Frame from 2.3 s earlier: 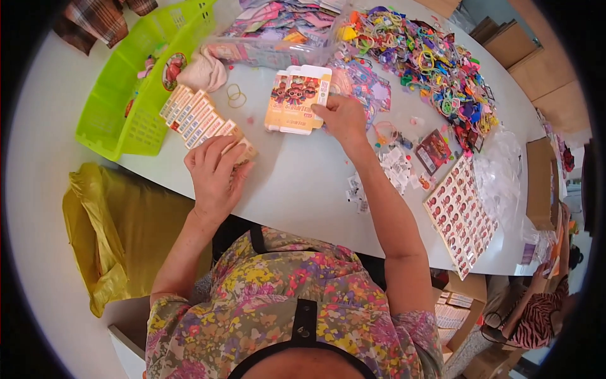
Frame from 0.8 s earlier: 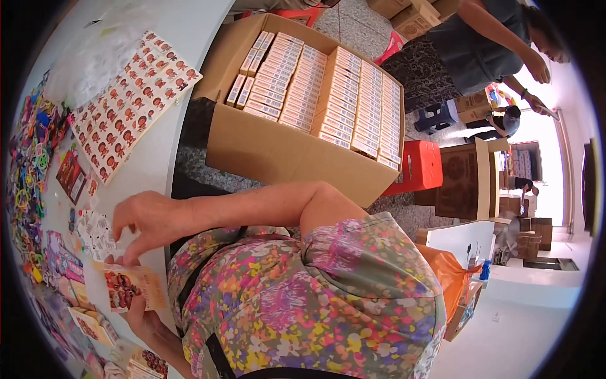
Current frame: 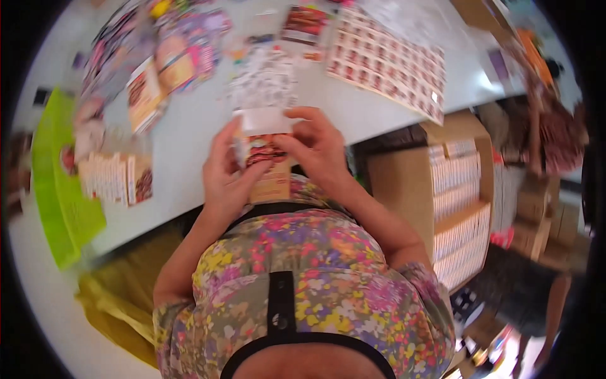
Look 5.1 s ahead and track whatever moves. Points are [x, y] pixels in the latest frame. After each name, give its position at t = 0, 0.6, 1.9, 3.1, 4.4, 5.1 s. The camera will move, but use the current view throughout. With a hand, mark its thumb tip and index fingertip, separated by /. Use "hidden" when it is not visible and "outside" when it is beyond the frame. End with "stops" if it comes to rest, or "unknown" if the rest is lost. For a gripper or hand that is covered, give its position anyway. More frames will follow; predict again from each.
yellow cartoon-printed small box: [266, 161] [264, 169] [248, 141] [201, 140] [226, 134] [284, 145]
small cartoon sticker: hidden hidden hidden [409, 109] [304, 110] [318, 110]
left hand: [261, 157]/[224, 118] [250, 150]/[250, 136] [271, 159]/[233, 101] [224, 152]/[192, 121] [245, 152]/[211, 115] [280, 165]/[278, 110]
right hand: [274, 143]/[276, 123] [273, 137]/[269, 129] [281, 117]/[274, 116] [406, 110]/[411, 84] [306, 109]/[303, 105] [322, 104]/[320, 98]

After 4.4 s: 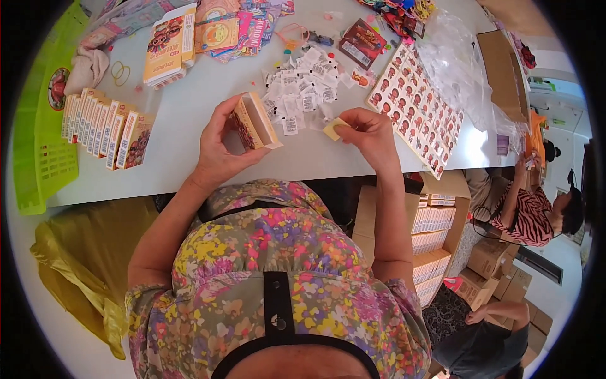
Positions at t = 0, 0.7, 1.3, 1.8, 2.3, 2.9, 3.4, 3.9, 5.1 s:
yellow cartoon-printed small box: [253, 123] [306, 158] [262, 119] [235, 117] [224, 110] [236, 107] [222, 99] [230, 106] [226, 103]
small cartoon sticker: [334, 129] [345, 132] [294, 113] hidden hidden hidden hidden hidden hidden
orange-pink printed packet: [218, 30] [218, 30] [218, 30] [218, 30] [218, 30] [222, 32] [234, 21] [224, 82] hidden
left hand: [266, 149]/[245, 96] [295, 174]/[315, 121] [269, 135]/[255, 92] [243, 130]/[220, 93] [244, 121]/[211, 87] [249, 125]/[218, 86] [242, 110]/[209, 78] [246, 117]/[218, 84] [241, 119]/[209, 85]
right hand: [337, 129]/[335, 123] [351, 128]/[351, 122] [302, 112]/[307, 102] [255, 109]/[238, 105] [295, 22]/[301, 8] [235, 38]/[241, 18] [270, 11]/[275, 7] [248, 86]/[243, 72] outside

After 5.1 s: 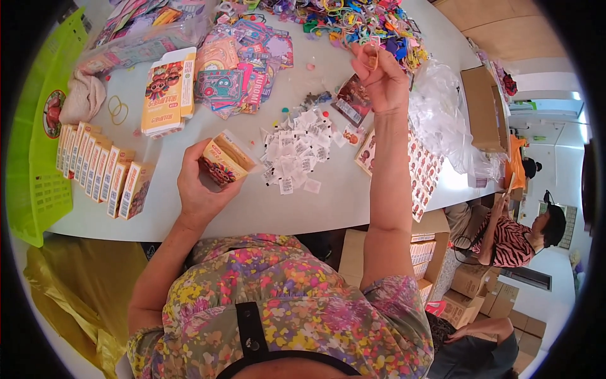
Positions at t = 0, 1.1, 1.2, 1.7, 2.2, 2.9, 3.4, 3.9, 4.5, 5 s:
yellow cartoon-printed small box: [225, 160] [224, 162] [221, 162] [222, 161] [232, 158] [227, 154] [222, 150] [244, 185] [247, 219] [252, 225]
small orange plastic trinket: [371, 57] [380, 87] [374, 93] [374, 106] [273, 135] hidden hidden hidden hidden hidden
left hand: [240, 175]/[210, 141] [239, 179]/[209, 141] [237, 177]/[207, 140] [236, 177]/[207, 142] [245, 171]/[218, 138] [247, 165]/[213, 134] [247, 165]/[206, 134] [240, 200]/[214, 171] [235, 203]/[229, 192] [239, 201]/[238, 195]
right hand: [372, 48]/[361, 45] [379, 65]/[373, 76] [375, 88]/[373, 94] [371, 111]/[377, 107] [287, 128]/[279, 132] [233, 136]/[220, 123] [243, 150]/[242, 114] [264, 180]/[278, 146] [261, 196]/[257, 185] [263, 199]/[260, 196]

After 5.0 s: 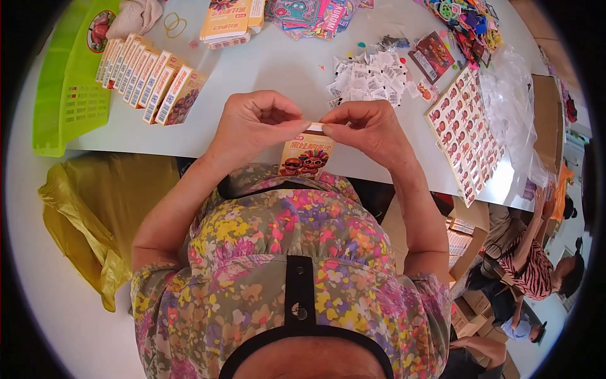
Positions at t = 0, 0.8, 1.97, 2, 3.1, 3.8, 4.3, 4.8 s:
yellow cartoon-printed small box: [306, 154] [272, 119] [191, 103] stops
yellow cartoon-printed small box: [231, 13] [231, 13] [284, 87] [283, 104] [313, 127] [315, 148] [315, 154] [313, 159]
left hand: [297, 125]/[297, 118] [266, 138]/[264, 115] [251, 109]/[232, 61] [272, 118]/[268, 68] [310, 121]/[311, 98] [304, 129]/[305, 103] [307, 120]/[307, 113] [301, 131]/[304, 129]
right hand: [325, 128]/[321, 124] [315, 143]/[311, 107] [317, 87]/[324, 96] [317, 105]/[325, 112] [337, 118]/[329, 116] [339, 118]/[335, 110] [335, 124]/[331, 118] [335, 137]/[329, 135]

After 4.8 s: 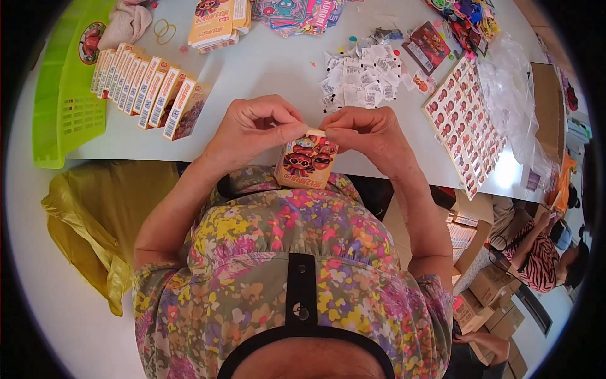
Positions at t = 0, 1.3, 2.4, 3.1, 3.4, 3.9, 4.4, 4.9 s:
yellow cartoon-printed small box: [308, 159] [279, 95] [285, 105] [301, 105] [304, 112] [314, 100] [301, 94] [301, 93]
green plastic toy: hidden hidden [451, 18] [340, 85] [330, 97] hidden hidden hidden
left hand: [296, 131]/[298, 129] [296, 129]/[276, 72] [295, 141]/[281, 85] [317, 127]/[299, 76] [313, 127]/[299, 82] [327, 121]/[308, 75] [309, 121]/[287, 71] [307, 119]/[285, 70]
right hand: [331, 135]/[325, 133] [416, 84]/[418, 88] [457, 16]/[453, 17] [348, 77]/[346, 78] [341, 98]/[338, 83] [361, 95]/[357, 78] [450, 145]/[458, 130] [443, 150]/[450, 131]

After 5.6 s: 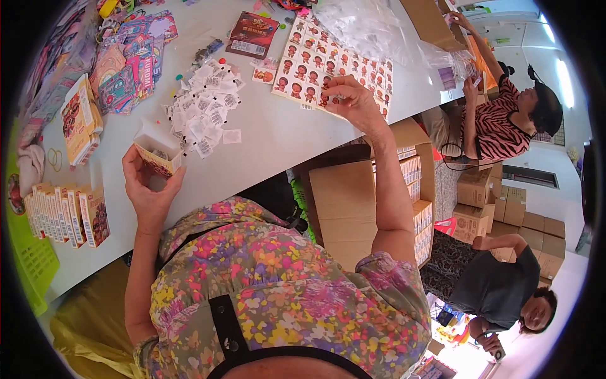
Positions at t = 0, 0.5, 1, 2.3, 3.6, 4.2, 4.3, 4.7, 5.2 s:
yellow cartoon-printed small box: [158, 153] [159, 154] [160, 157] [185, 169] [181, 197] [199, 200] [200, 200] [194, 198] [135, 193]
small cartoon sticker: [335, 101] [338, 101] [322, 95] hidden hidden hidden hidden hidden hidden
left hand: [179, 169]/[142, 142] [181, 168]/[143, 141] [186, 167]/[148, 140] [192, 192]/[157, 158] [168, 205]/[157, 185] [178, 178]/[174, 173] [178, 178]/[174, 172] [175, 193]/[170, 182] [137, 220]/[118, 214]
right hand: [325, 110]/[323, 94] [327, 108]/[328, 98] [326, 96]/[324, 93] [203, 155]/[202, 133] [184, 176]/[186, 174] [204, 168]/[199, 164] [203, 169]/[199, 163] [208, 175]/[202, 165] [155, 174]/[144, 165]

